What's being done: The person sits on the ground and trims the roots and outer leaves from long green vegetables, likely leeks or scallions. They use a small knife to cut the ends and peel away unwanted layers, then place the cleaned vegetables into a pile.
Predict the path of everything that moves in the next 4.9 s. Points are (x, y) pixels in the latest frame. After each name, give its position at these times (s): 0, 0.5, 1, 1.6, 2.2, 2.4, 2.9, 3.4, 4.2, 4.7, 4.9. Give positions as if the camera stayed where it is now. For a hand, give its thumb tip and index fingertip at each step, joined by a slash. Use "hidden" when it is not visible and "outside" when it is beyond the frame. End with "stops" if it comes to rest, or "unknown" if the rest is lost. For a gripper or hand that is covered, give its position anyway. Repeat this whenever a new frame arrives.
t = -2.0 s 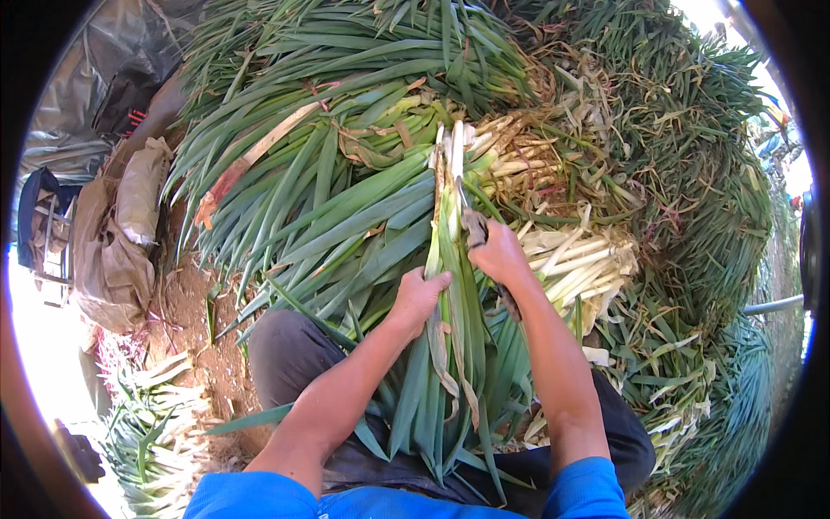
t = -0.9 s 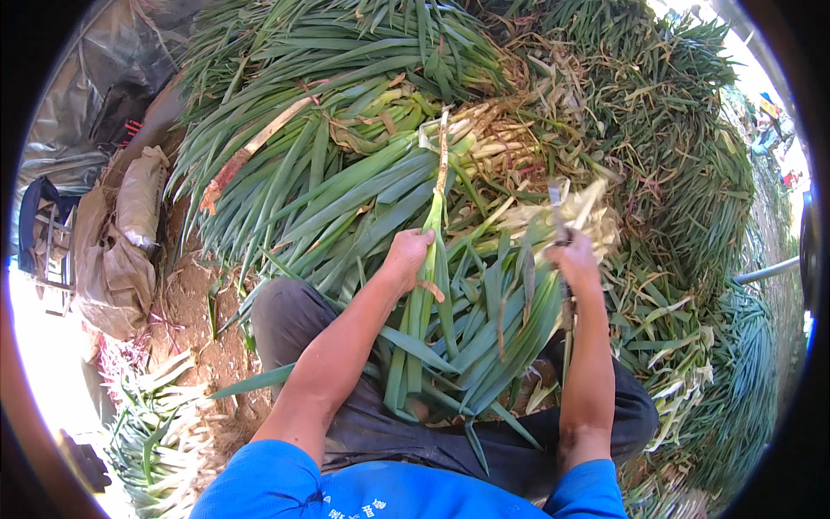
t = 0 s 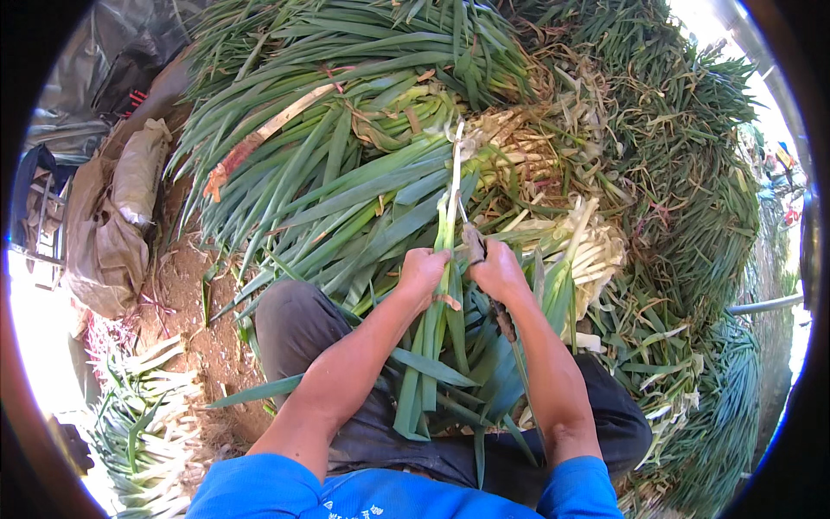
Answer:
metal nozzle tool with hose: (473, 243) (480, 187) (574, 265) (558, 281) (556, 275) (557, 276) (553, 275) (577, 257) (499, 279) (487, 209) (489, 191)
slender leek: (440, 270) (450, 265) (545, 299) (538, 303) (538, 303) (538, 303) (538, 303) (538, 303) hidden hidden hidden
thick leek with broad blue-green leaves: hidden hidden hidden (435, 195) (441, 210) (456, 216) (449, 233) (465, 192) (464, 276) (465, 275) (470, 271)
left hand: (451, 251)/(453, 262) (461, 267)/(462, 278) (490, 202)/(476, 199) (443, 193)/(444, 178) (445, 235)/(444, 226) (464, 226)/(468, 214) (441, 245)/(437, 241) (469, 199)/(446, 190) (455, 263)/(439, 272) (451, 276)/(436, 287) (456, 276)/(441, 291)
right hand: (470, 264)/(482, 256) (474, 207)/(484, 204) (566, 272)/(575, 273) (547, 286)/(559, 282) (544, 280)/(554, 276) (543, 280)/(556, 280) (541, 281)/(553, 278) (563, 270)/(573, 256) (501, 289)/(504, 281) (491, 224)/(494, 221) (492, 207)/(497, 202)

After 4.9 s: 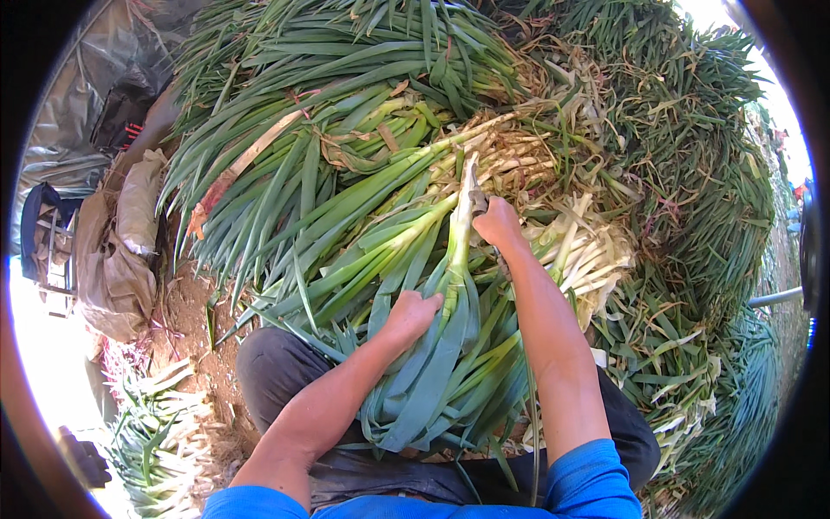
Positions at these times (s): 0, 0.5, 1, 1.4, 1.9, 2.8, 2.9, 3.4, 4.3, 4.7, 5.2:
metal nozzle tool with hose: (477, 202) (513, 282) (498, 327) (489, 272) (510, 240) (507, 273) (499, 268) (455, 309) (465, 196) (515, 247) (499, 266)
thick leek with broad blue-green leaves: (450, 296) (453, 297) (461, 298) (460, 300) (494, 305) (496, 332) (496, 332) (496, 332) (496, 332) hidden hidden
leek with long white stem: (410, 231) (410, 231) (410, 231) (410, 231) (410, 231) (415, 228) (411, 231) (409, 281) (421, 282) (491, 303) (462, 300)
left hand: (441, 299)/(428, 314) (438, 278)/(448, 288) (456, 280)/(460, 284) (455, 287)/(458, 292) (495, 320)/(491, 306) (410, 239)/(399, 226) (419, 245)/(397, 237) (430, 280)/(408, 275) (435, 293)/(414, 290) (488, 324)/(471, 303) (388, 180)/(387, 169)
right hand: (480, 219)/(487, 213) (509, 310)/(514, 297) (502, 351)/(506, 333) (492, 283)/(494, 274) (503, 266)/(514, 246) (499, 293)/(511, 274) (490, 294)/(499, 272) (455, 330)/(462, 307) (465, 217)/(474, 206) (498, 271)/(503, 249) (486, 286)/(491, 273)

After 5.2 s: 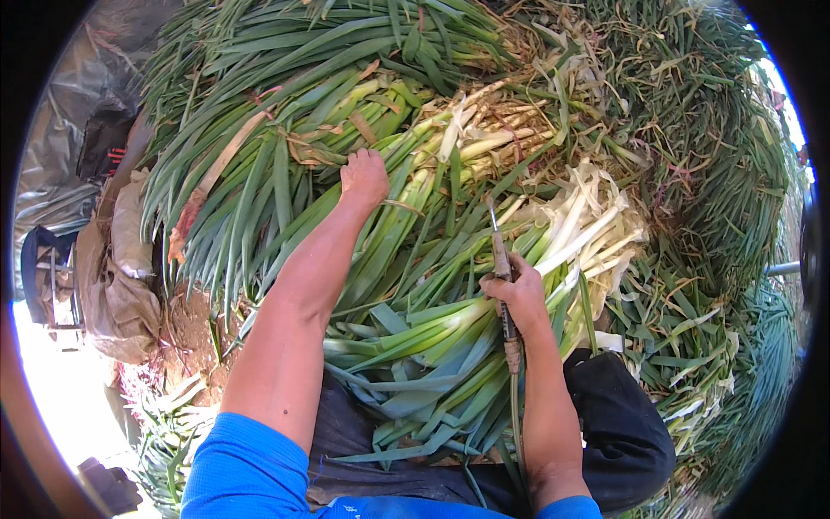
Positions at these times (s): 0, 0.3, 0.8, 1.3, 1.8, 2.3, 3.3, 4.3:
metal nozzle tool with hose: (501, 259) (494, 257) (475, 263) (460, 275) (475, 218) (496, 193) (466, 254) (460, 250)
pale green leek: (379, 169) (383, 163) (396, 270) (415, 283) (420, 280) (426, 284) (449, 305) (449, 305)
left hand: (373, 172)/(370, 160) (386, 167)/(379, 150) (413, 269)/(384, 270) (426, 281)/(405, 276) (427, 291)/(406, 288) (431, 299)/(412, 293) (383, 219)/(374, 203) (396, 234)/(381, 217)
right hand: (488, 285)/(493, 267) (482, 283)/(490, 270) (468, 293)/(476, 271) (453, 298)/(465, 282) (474, 236)/(483, 232) (490, 213)/(502, 209) (462, 275)/(478, 252) (458, 273)/(473, 246)

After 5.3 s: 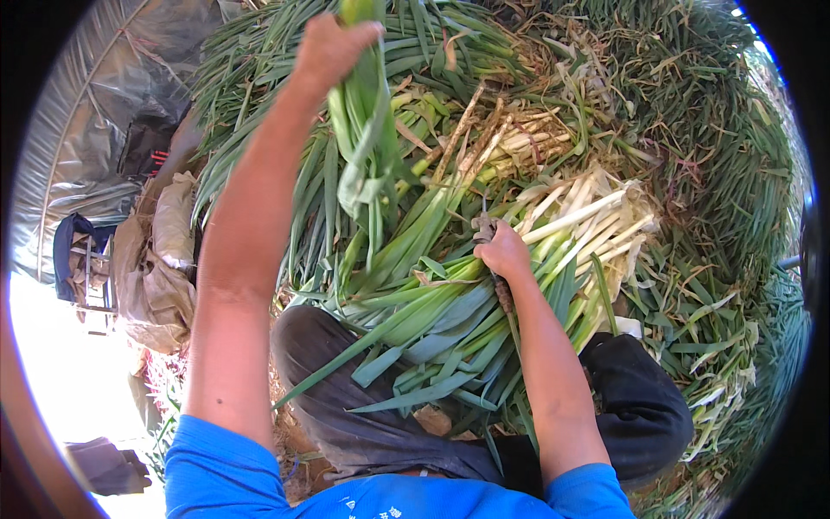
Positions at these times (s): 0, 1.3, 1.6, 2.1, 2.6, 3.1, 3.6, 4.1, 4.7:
metal nozzle tool with hose: (485, 230) (497, 280) (492, 225) (487, 179) (494, 185) (511, 271) (570, 248) (533, 275) (536, 268)
leafy leek bunch: (361, 65) (463, 269) (466, 264) (466, 270) (462, 271) (469, 277) (497, 266) (520, 270) (520, 270)
leek with curved white stem: hidden hidden hidden hidden hidden hidden hidden (397, 201) (395, 161)
left hand: (379, 31)/(356, 33) (465, 251)/(448, 248) (466, 257)/(448, 251) (466, 266)/(457, 264) (443, 249)/(449, 261) (482, 266)/(462, 256) (517, 270)/(508, 244) (411, 199)/(406, 192) (411, 171)/(396, 176)
right hand: (479, 249)/(493, 229) (499, 294)/(500, 270) (495, 234)/(497, 226) (496, 190)/(499, 185) (496, 202)/(505, 195) (513, 298)/(518, 283) (553, 280)/(556, 245) (525, 291)/(528, 271) (525, 285)/(529, 267)

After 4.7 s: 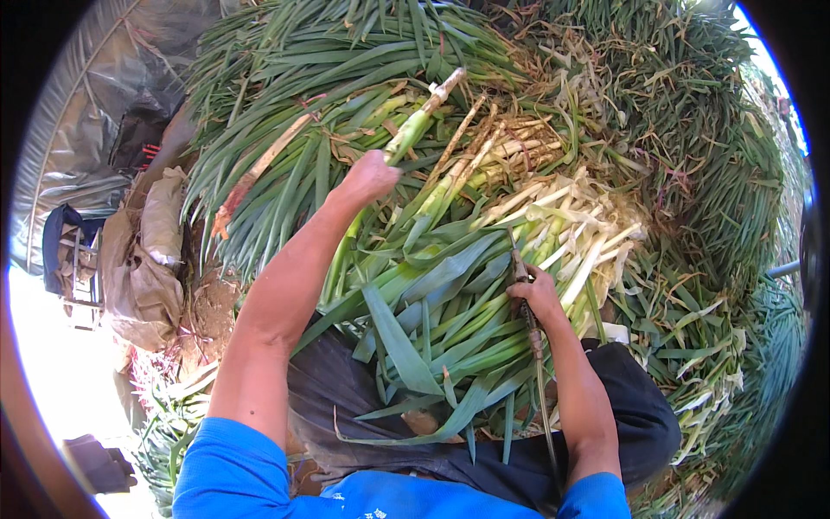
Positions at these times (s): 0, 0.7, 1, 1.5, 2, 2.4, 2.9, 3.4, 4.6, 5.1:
metal nozzle tool with hose: (521, 274) (473, 302) (477, 276) (475, 212) (477, 194) (488, 202) (535, 220) (533, 249) (517, 242) (501, 284)
leek with curved white stem: (383, 166) (435, 265) (436, 264) (433, 266) (433, 266) (438, 286) (491, 270) (480, 279) stops
long-leaved leek bunch: hidden hidden hidden hidden hidden hidden hidden (419, 224) (329, 71) (430, 286)
left hand: (399, 176)/(383, 181) (450, 259)/(434, 258) (452, 263)/(436, 265) (451, 268)/(433, 271) (450, 272)/(432, 271) (448, 290)/(433, 282) (497, 283)/(488, 268) (426, 222)/(417, 210) outside (445, 259)/(440, 258)
right hand: (511, 290)/(515, 272) (472, 325)/(475, 300) (474, 292)/(478, 271) (475, 230)/(483, 222) (477, 213)/(480, 209) (487, 219)/(489, 213) (518, 242)/(526, 219) (525, 267)/(525, 248) (507, 260)/(516, 240) (496, 310)/(499, 279)

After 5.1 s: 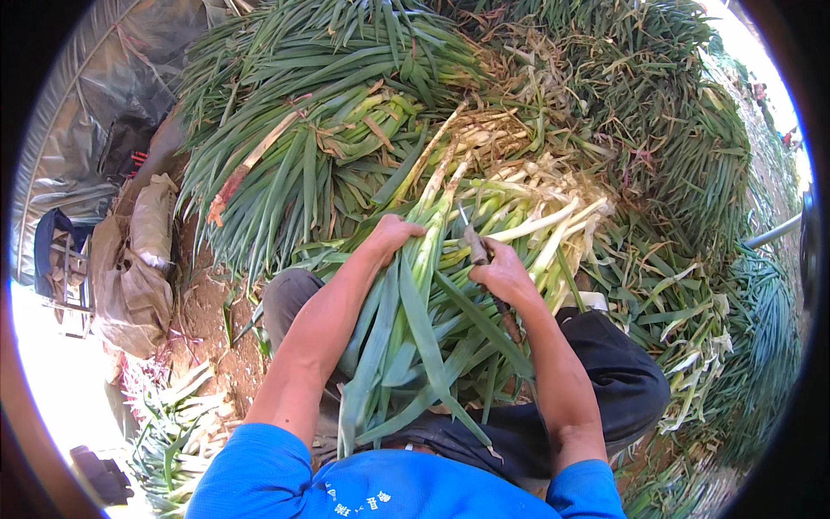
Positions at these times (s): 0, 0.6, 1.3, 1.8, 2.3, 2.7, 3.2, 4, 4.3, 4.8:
metal nozzle tool with hose: (476, 249) (463, 260) (473, 188) (479, 231) (468, 251) (463, 227) (465, 184) (486, 225) (478, 243) (514, 195)
long-leaved leek bunch: (412, 259) (423, 264) (426, 257) (428, 251) (427, 247) (431, 250) (430, 246) (437, 256) (437, 250) (478, 246)
left hand: (425, 234)/(421, 235) (427, 233)/(426, 239) (424, 242)/(423, 247) (416, 215)/(430, 224) (414, 207)/(432, 220) (418, 218)/(432, 228) (419, 226)/(430, 237) (441, 236)/(448, 240) (437, 221)/(453, 235) (497, 247)/(490, 231)
right hand: (474, 272)/(475, 247) (462, 273)/(464, 256) (476, 202)/(481, 202) (480, 247)/(484, 233) (470, 275)/(470, 254) (463, 243)/(468, 232) (464, 198)/(471, 195) (487, 245)/(487, 231) (482, 268)/(478, 246) (504, 220)/(509, 197)

